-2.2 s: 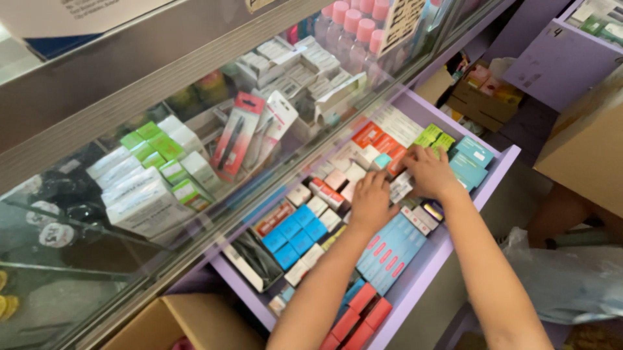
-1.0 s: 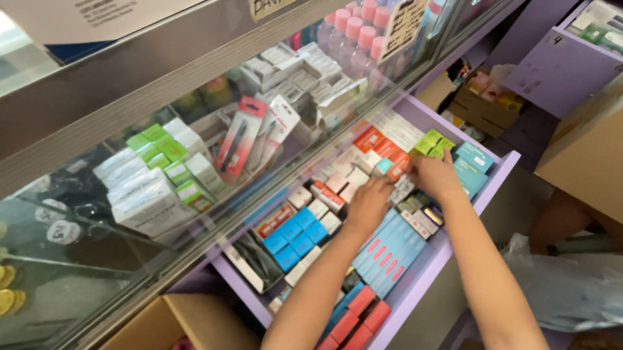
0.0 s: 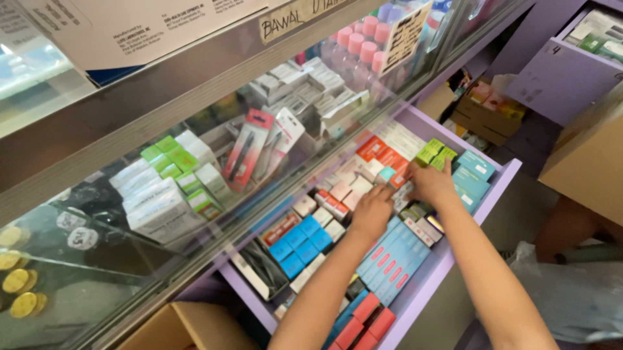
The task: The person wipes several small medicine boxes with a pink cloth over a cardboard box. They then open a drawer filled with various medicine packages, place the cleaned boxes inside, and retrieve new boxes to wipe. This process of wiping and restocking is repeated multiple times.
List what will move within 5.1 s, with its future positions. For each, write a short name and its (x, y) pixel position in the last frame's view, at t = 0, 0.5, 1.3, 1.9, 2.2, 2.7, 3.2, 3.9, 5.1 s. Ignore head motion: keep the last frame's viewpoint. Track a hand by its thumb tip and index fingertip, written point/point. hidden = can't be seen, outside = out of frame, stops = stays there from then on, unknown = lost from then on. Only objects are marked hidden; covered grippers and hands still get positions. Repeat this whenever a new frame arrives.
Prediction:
white medicine box with teal stripe: hidden hidden hidden hidden hidden (382, 202) (382, 202) (384, 204) outside
left hand: (384, 208)/(389, 205) (390, 206)/(389, 203) (397, 212)/(398, 209) (393, 210)/(399, 204) (394, 213)/(395, 209) (356, 199)/(358, 195) (361, 203)/(361, 198) (382, 220)/(370, 196) outside
right hand: (407, 200)/(410, 174) (401, 203)/(410, 169) (413, 192)/(413, 174) (414, 193)/(417, 172) (411, 192)/(415, 178) (396, 177)/(393, 170) (384, 211)/(374, 192) (392, 213)/(380, 189) outside

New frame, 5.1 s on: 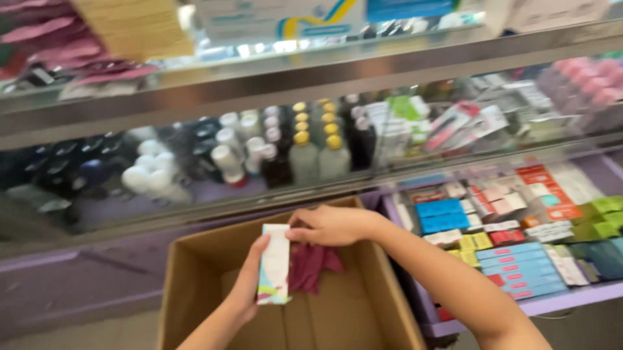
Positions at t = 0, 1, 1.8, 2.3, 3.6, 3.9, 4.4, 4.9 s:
white medicine box with teal stripe: (274, 263) (281, 279) (252, 254) (266, 273) (252, 265) (246, 266) (256, 277) (258, 275)
pink cloth: (311, 264) (306, 272) (281, 253) (262, 241) (245, 286) (256, 268) (276, 267) (287, 257)
left hand: (266, 237)/(291, 241) (276, 252)/(294, 265) (268, 260)/(248, 236) (247, 243)/(266, 236) (221, 244)/(258, 230) (209, 239)/(250, 220) (252, 256)/(261, 234) (263, 264)/(259, 235)
right hand: (290, 236)/(293, 230) (300, 269)/(276, 248) (277, 243)/(266, 232) (259, 246)/(253, 230) (254, 298)/(250, 280) (261, 276)/(257, 258) (274, 245)/(262, 237) (281, 235)/(275, 234)

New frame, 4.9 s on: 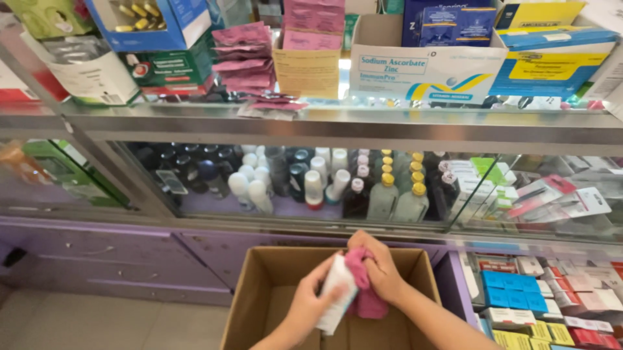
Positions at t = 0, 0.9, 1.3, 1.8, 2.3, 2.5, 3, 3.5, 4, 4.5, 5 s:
white medicine box with teal stripe: (336, 294) (304, 277) (307, 277) (330, 298) (333, 303) (338, 308) (342, 309) (349, 310) (348, 311) (350, 309) (344, 305)
pink cloth: (365, 285) (333, 308) (339, 310) (356, 295) (361, 297) (363, 297) (364, 296) (371, 291) (369, 291) (369, 291) (369, 296)
left hand: (344, 284)/(342, 257) (281, 256)/(308, 251) (286, 255)/(314, 252) (319, 264)/(348, 268) (339, 284)/(343, 276) (347, 296)/(347, 278) (352, 304)/(346, 276) (355, 307)/(353, 285) (356, 311)/(351, 284) (359, 317)/(354, 286) (356, 309)/(348, 279)
right hand: (363, 262)/(358, 260) (330, 310)/(325, 305) (334, 302)/(330, 300) (351, 264)/(346, 255) (353, 264)/(349, 261) (349, 265)/(348, 264) (348, 269)/(352, 265) (359, 268)/(359, 263) stops

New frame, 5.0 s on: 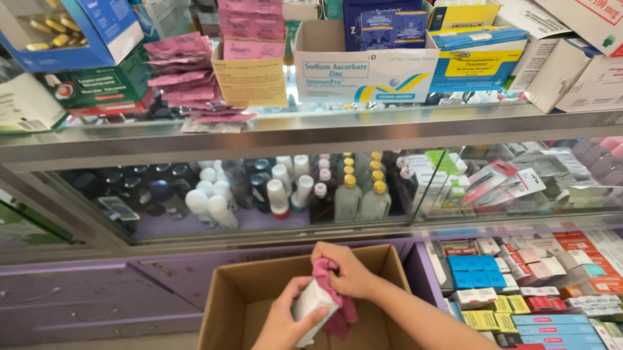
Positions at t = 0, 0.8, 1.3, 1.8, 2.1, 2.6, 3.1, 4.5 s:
white medicine box with teal stripe: (314, 310) (316, 309) (348, 301) (350, 297) (343, 293) (349, 301) (348, 309) (313, 290)
pink cloth: (337, 297) (337, 296) (363, 288) (372, 294) (368, 295) (374, 293) (358, 293) (338, 300)
left hand: (326, 312)/(316, 283) (327, 307)/(320, 281) (363, 296)/(355, 272) (362, 293)/(356, 269) (358, 295)/(347, 268) (357, 294)/(351, 271) (342, 283)/(337, 263) (292, 255)/(329, 256)
right hand: (325, 272)/(320, 266) (320, 267)/(320, 261) (351, 254)/(353, 254) (363, 260)/(364, 254) (370, 276)/(363, 268) (364, 267)/(361, 260) (354, 278)/(350, 268) (337, 305)/(336, 292)

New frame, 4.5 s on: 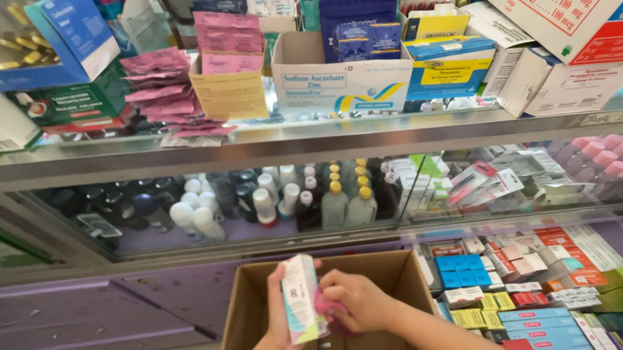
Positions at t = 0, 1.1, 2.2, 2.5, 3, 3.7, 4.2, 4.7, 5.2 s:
white medicine box with teal stripe: (303, 298) (319, 301) (382, 278) (518, 251) (577, 246) (571, 255) (562, 264) (557, 270) (558, 269)
pink cloth: (329, 307) (346, 299) (332, 310) stops
left hand: (280, 264)/(317, 263) (307, 273)/(333, 277) (398, 294)/(389, 262) (533, 267)/(523, 231) (591, 253)/(577, 229) (581, 260)/(575, 235) (563, 269)/(564, 245) (550, 266)/(553, 265) (548, 263)/(554, 259)
right hand: (327, 312)/(325, 299) (339, 289)/(339, 273) (406, 291)/(396, 258) (546, 260)/(537, 231) (599, 248)/(591, 231) (598, 250)/(588, 237) (574, 259)/(575, 247) (572, 271)/(570, 266) (557, 268)/(568, 257)

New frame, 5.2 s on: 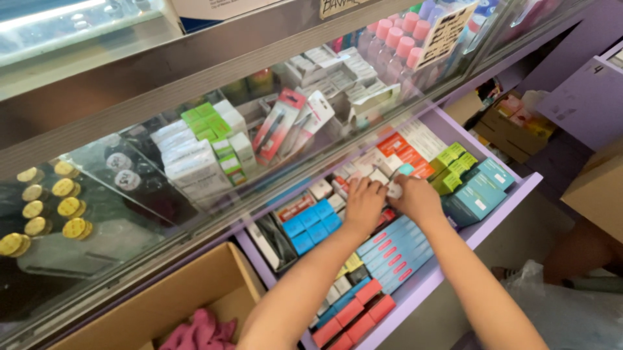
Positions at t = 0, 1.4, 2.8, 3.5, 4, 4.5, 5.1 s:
pink cloth: (200, 333) (200, 333) (200, 333) (200, 333) (200, 333) (200, 333) outside
navy and yellow medicine box: hidden hidden (389, 197) outside outside outside outside
left hand: (381, 196)/(385, 189) (385, 195)/(368, 175) (392, 210)/(378, 180) outside outside outside outside
right hand: (388, 199)/(395, 182) (392, 189)/(395, 182) (398, 206)/(387, 193) outside outside outside outside

